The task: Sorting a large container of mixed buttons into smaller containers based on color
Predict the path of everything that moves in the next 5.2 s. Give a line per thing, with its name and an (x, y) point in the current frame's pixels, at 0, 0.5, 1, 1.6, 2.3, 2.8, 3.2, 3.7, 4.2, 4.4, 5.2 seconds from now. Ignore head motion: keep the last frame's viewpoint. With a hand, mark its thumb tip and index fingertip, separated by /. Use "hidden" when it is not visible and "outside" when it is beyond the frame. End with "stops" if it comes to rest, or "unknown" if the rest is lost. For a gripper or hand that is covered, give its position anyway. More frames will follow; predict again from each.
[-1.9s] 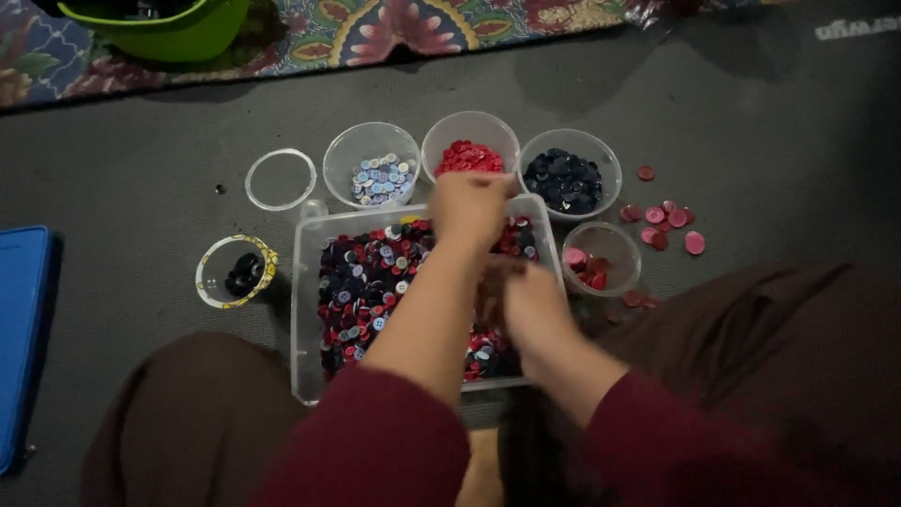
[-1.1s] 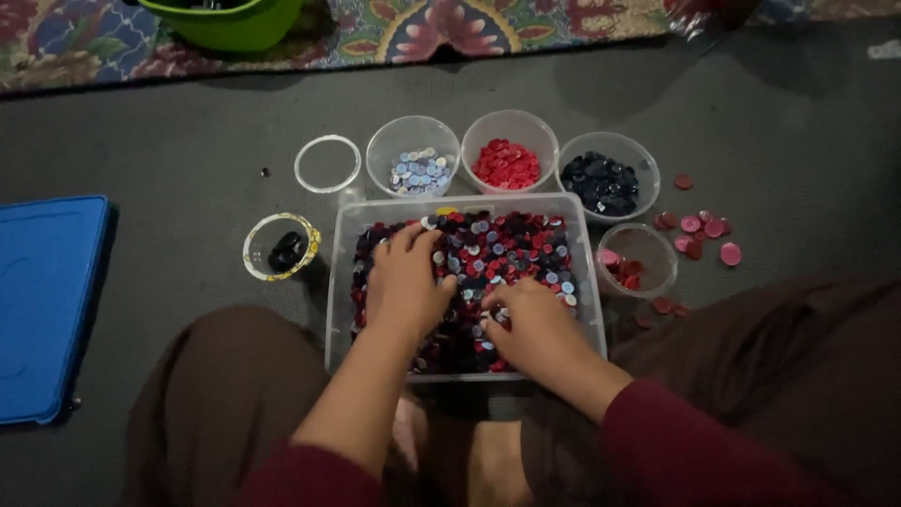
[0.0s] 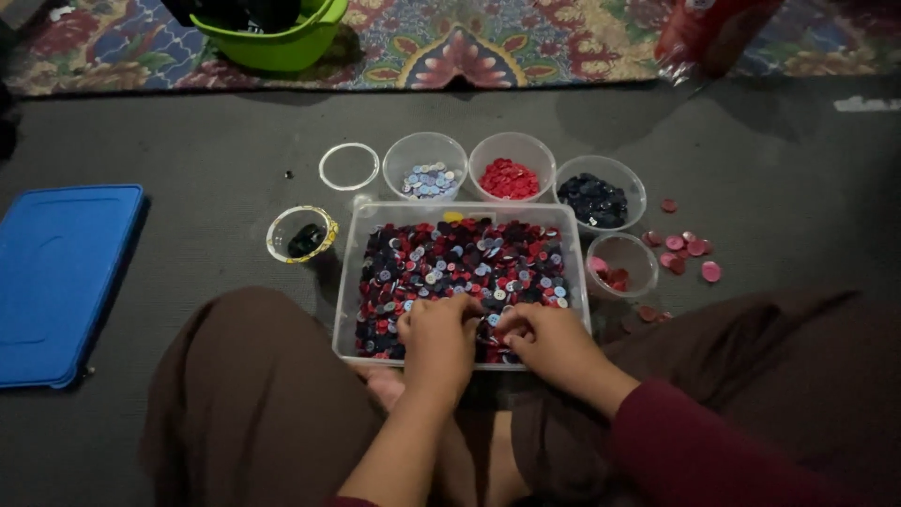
small dark navy button: hidden hidden hidden hidden hidden hidden hidden hidden hidden (444, 272) (500, 276)
left hand: (474, 325)/(480, 318) (488, 335)/(473, 312) (480, 343)/(472, 314) (487, 335)/(475, 318) (488, 333)/(464, 293) (373, 286)/(370, 270) (393, 293)/(393, 287) (416, 271)/(411, 267) (434, 270)/(430, 267) (441, 282)/(437, 277) (503, 282)/(494, 280)
right hand: (512, 344)/(502, 333) (503, 355)/(502, 322) (510, 363)/(504, 329) (505, 355)/(505, 325) (509, 343)/(504, 321) (503, 314)/(487, 295) (475, 294)/(471, 284) (464, 291)/(463, 283) (492, 267)/(501, 264) (510, 270)/(513, 264) (556, 229)/(551, 220)

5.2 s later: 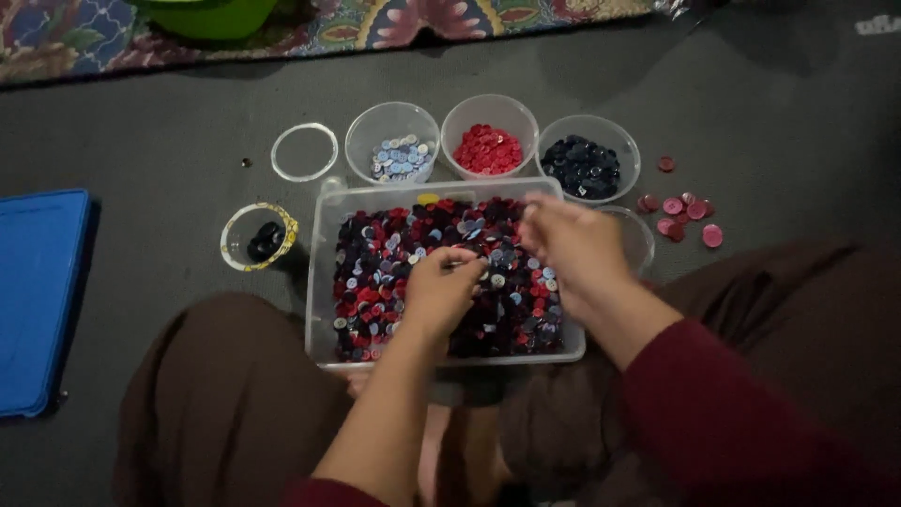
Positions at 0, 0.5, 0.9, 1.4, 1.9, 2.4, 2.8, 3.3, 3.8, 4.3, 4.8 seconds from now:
small dark navy button: (481, 259) (509, 177) hidden hidden hidden hidden hidden hidden hidden hidden hidden
small dark navy button: hidden hidden hidden hidden (501, 291) (509, 283) (503, 293) (507, 291) (513, 289) (520, 287) hidden
left hand: (484, 267)/(476, 263) (509, 190)/(504, 186) (551, 186)/(540, 178) (444, 319)/(442, 309) (442, 308)/(441, 298) (457, 294)/(445, 280) (473, 298)/(469, 290) (474, 291)/(472, 275) (462, 290)/(470, 283) stops
right hand: (534, 209)/(530, 197) (536, 219)/(537, 197) (493, 264)/(491, 263) (474, 332)/(469, 320) (508, 303)/(504, 290) (508, 293)/(510, 279) (504, 306)/(510, 294) (505, 307)/(515, 293) (511, 300)/(519, 291) (517, 298)/(526, 290) (590, 152)/(578, 168)

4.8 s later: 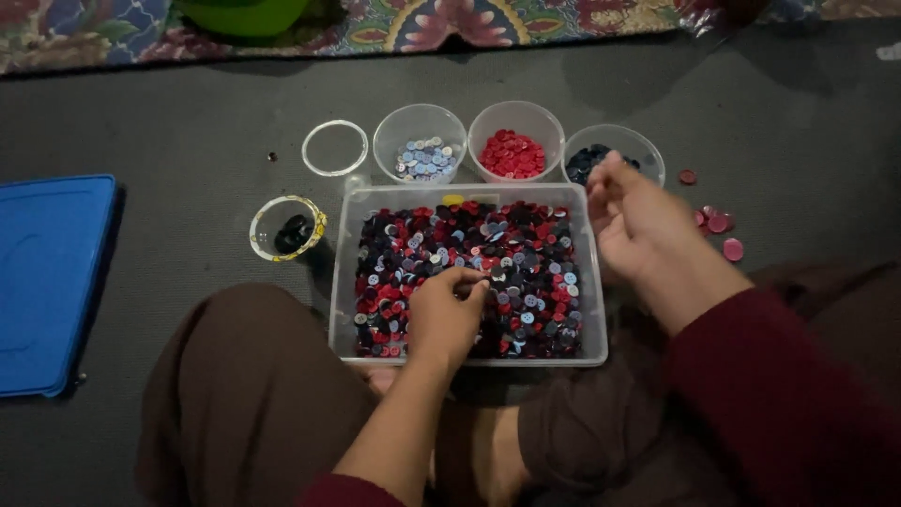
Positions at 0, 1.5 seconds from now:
left hand: (485, 287)/(485, 284) (477, 284)/(483, 263)
right hand: (619, 154)/(606, 170) (537, 305)/(532, 284)

